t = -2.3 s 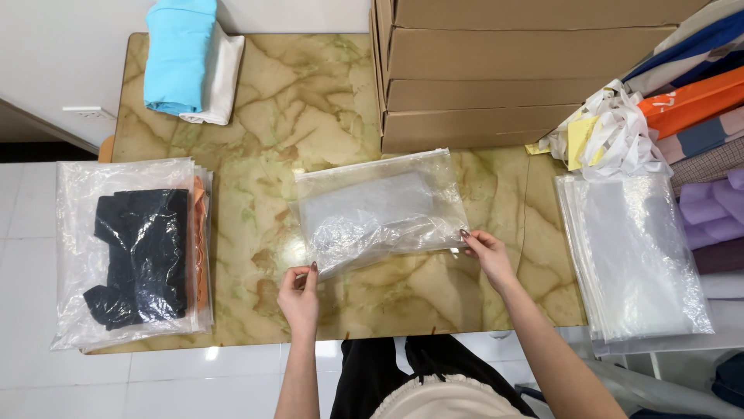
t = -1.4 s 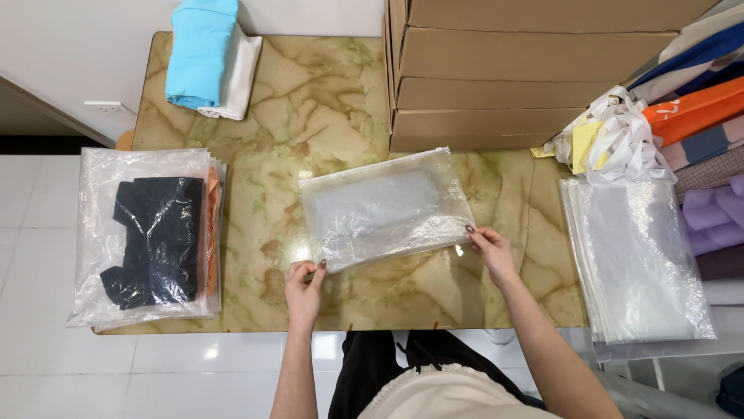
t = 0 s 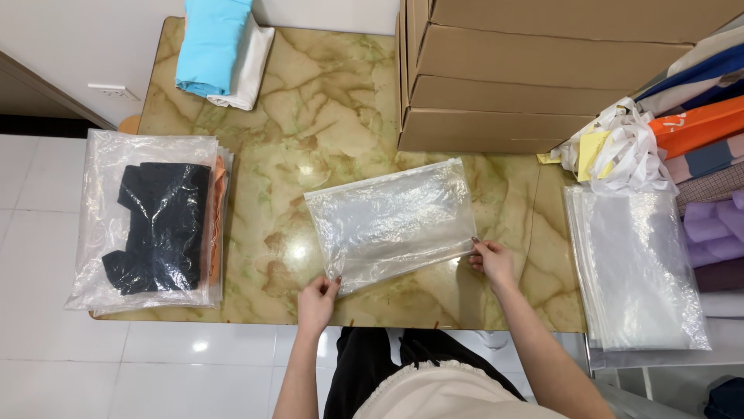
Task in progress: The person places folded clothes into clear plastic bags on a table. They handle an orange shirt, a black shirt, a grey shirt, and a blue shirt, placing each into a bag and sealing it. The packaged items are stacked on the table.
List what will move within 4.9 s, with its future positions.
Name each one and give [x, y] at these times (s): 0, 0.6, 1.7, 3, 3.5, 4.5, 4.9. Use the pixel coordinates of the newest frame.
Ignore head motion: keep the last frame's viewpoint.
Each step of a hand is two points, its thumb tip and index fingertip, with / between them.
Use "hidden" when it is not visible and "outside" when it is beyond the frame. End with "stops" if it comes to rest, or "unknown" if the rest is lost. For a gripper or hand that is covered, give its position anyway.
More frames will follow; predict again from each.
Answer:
clear bag with grey shirt: [392, 225] [392, 223] [391, 230] [390, 221] [394, 205] [380, 240] [217, 200]
left hand: [338, 282]/[336, 292] [375, 218]/[358, 191] [373, 211]/[360, 183] [344, 288]/[346, 257] [322, 246]/[331, 240] [298, 273]/[299, 278] [122, 300]/[139, 304]
right hand: [476, 243]/[475, 248] [397, 208]/[403, 179] [381, 205]/[391, 175] [470, 265]/[453, 227] [473, 202]/[468, 198] [437, 214]/[436, 215] [207, 117]/[209, 115]

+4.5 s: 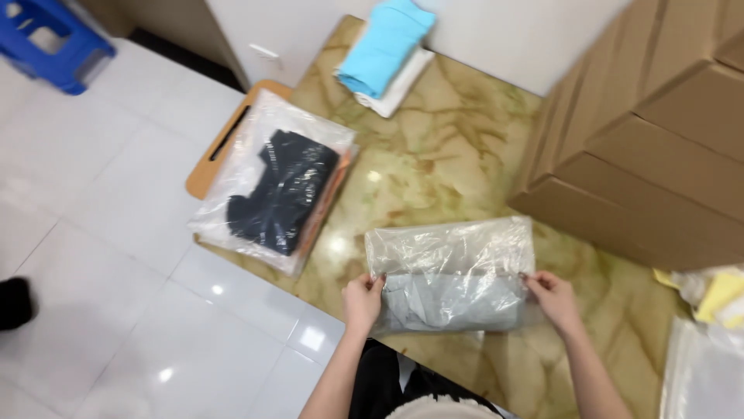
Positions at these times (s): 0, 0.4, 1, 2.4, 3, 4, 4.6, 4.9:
clear bag with grey shirt: [450, 279] [317, 183] [271, 179] [277, 171] stops
clear plastic zip bag: [709, 375] [709, 375] [709, 375] [709, 375] [709, 375] [682, 373] [552, 349] [541, 326]
left hand: [382, 280]/[380, 285] [248, 241]/[257, 250] [224, 221]/[180, 231] [504, 309]/[501, 287] [559, 367]/[560, 328] [580, 344]/[581, 355] [462, 292]/[458, 302] [463, 293]/[465, 298]
right hand: [527, 282]/[525, 282] [376, 116]/[377, 114] [281, 134]/[285, 111] [563, 313]/[566, 303] outside [667, 393]/[651, 390] [549, 353]/[570, 334] [532, 324]/[552, 303]

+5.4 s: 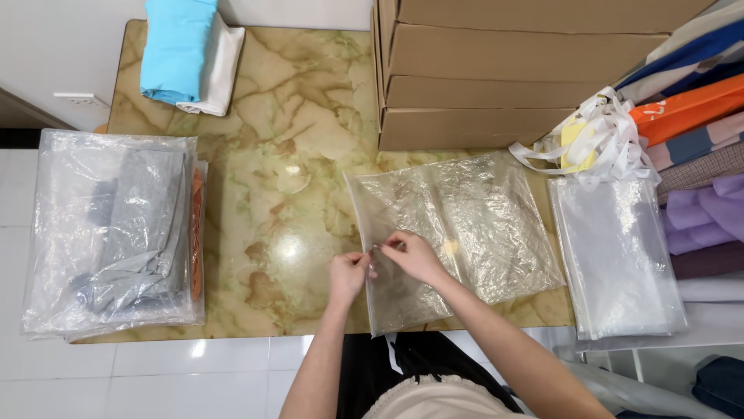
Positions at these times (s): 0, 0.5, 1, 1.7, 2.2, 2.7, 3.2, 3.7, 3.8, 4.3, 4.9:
clear plastic zip bag: [456, 239] [454, 239] [454, 240] [456, 240] [454, 239] [436, 226] [422, 219] [394, 193] [391, 189] [387, 182] [389, 183]
folded light blue shirt: [177, 47] [177, 47] [177, 47] [177, 47] [177, 47] [177, 47] [177, 47] [192, 42] [199, 48] [208, 54] [218, 54]
left hand: [374, 256]/[377, 261] [374, 258]/[375, 265] [373, 260]/[374, 269] [370, 262]/[375, 269] [355, 259]/[361, 265] [333, 252]/[339, 256] [285, 191]/[283, 193] [173, 69]/[143, 73] [174, 69]/[135, 70] [190, 71]/[146, 67] [193, 73]/[161, 58]
right hand: [380, 252]/[384, 249] [368, 251]/[372, 252] [370, 251]/[370, 253] [370, 251]/[377, 254] [379, 246]/[385, 252] [417, 212]/[412, 218] [362, 205]/[359, 211] [328, 197]/[326, 206] [324, 197]/[322, 205] [331, 201]/[333, 204] [330, 199]/[333, 206]

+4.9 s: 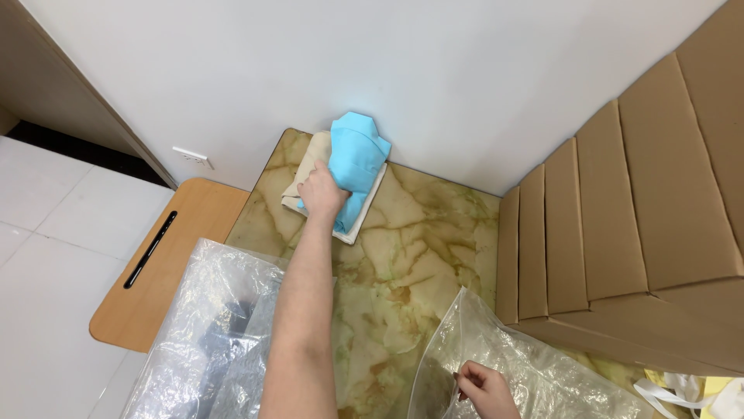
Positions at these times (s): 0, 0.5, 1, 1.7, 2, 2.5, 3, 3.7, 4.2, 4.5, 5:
clear plastic zip bag: [517, 370] [531, 392] outside outside outside outside outside outside outside outside outside
folded light blue shirt: [355, 166] [388, 192] [388, 387] [393, 390] [383, 408] outside outside outside outside stops
left hand: [347, 194]/[325, 175] [371, 215]/[352, 202] outside/[346, 402] [406, 386]/[373, 359] [395, 400]/[367, 377] outside outside/[517, 409] outside outside outside outside
right hand: [458, 378]/[462, 390] [476, 390]/[474, 397] outside outside outside outside outside outside outside outside outside

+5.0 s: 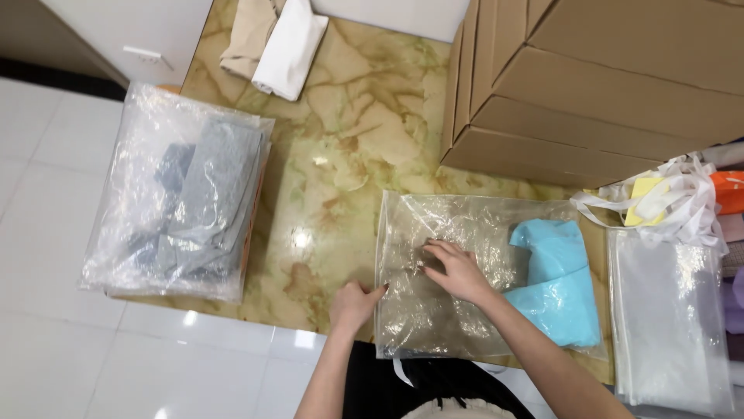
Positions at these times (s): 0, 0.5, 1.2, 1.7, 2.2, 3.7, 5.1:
clear bag with grey shirt: [184, 196] [184, 196] [184, 196] [184, 196] [184, 196] [184, 196] [235, 198]
clear plastic zip bag: [486, 277] [481, 276] [490, 268] [495, 274] [574, 273] [558, 279] [362, 246]
folded light blue shirt: [556, 283] [549, 279] [544, 273] [542, 273] [563, 280] [543, 277] [361, 249]
left hand: [389, 290]/[372, 297] [390, 309]/[377, 312] [379, 295]/[373, 297] [385, 301]/[381, 308] [570, 314]/[557, 313] [530, 301]/[496, 274] [202, 226]/[158, 219]
right hand: [425, 270]/[423, 249] [476, 268]/[489, 235] [514, 269]/[544, 246] [515, 270]/[543, 248] [599, 269]/[573, 262] [576, 278]/[582, 274] [376, 247]/[387, 246]

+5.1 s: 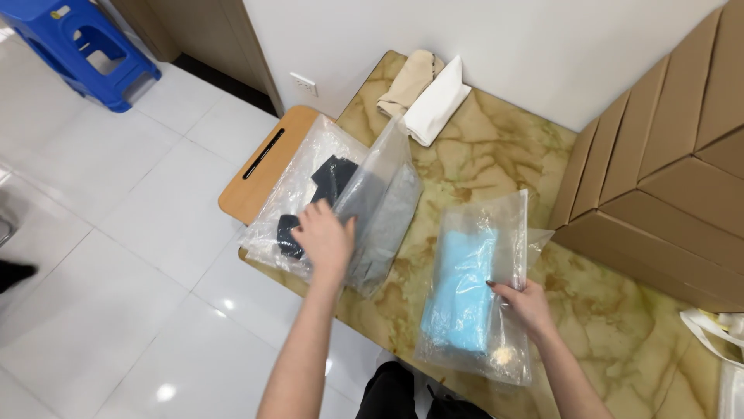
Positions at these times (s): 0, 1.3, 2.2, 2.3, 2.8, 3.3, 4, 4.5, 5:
clear bag with grey shirt: [374, 209] [343, 195] [343, 195] [343, 195] [343, 195] [343, 195] hidden hidden hidden
clear plastic zip bag: [477, 285] [391, 230] [378, 230] [377, 230] [380, 231] [402, 217] stops
folded light blue shirt: [463, 289] [405, 233] [401, 240] [401, 240] [403, 241] [422, 226] stops
left hand: [353, 224]/[327, 207] [362, 224]/[350, 209] [392, 259]/[373, 228] [393, 259]/[374, 228] [396, 256]/[376, 228] [476, 275]/[470, 251] [608, 402]/[602, 359] [613, 409]/[609, 365] [611, 408]/[605, 364]
right hand: [485, 291]/[494, 293] [384, 219]/[376, 222] [396, 205]/[403, 177] [393, 206]/[396, 179] [416, 212]/[425, 188] [547, 294]/[551, 287] outside outside outside

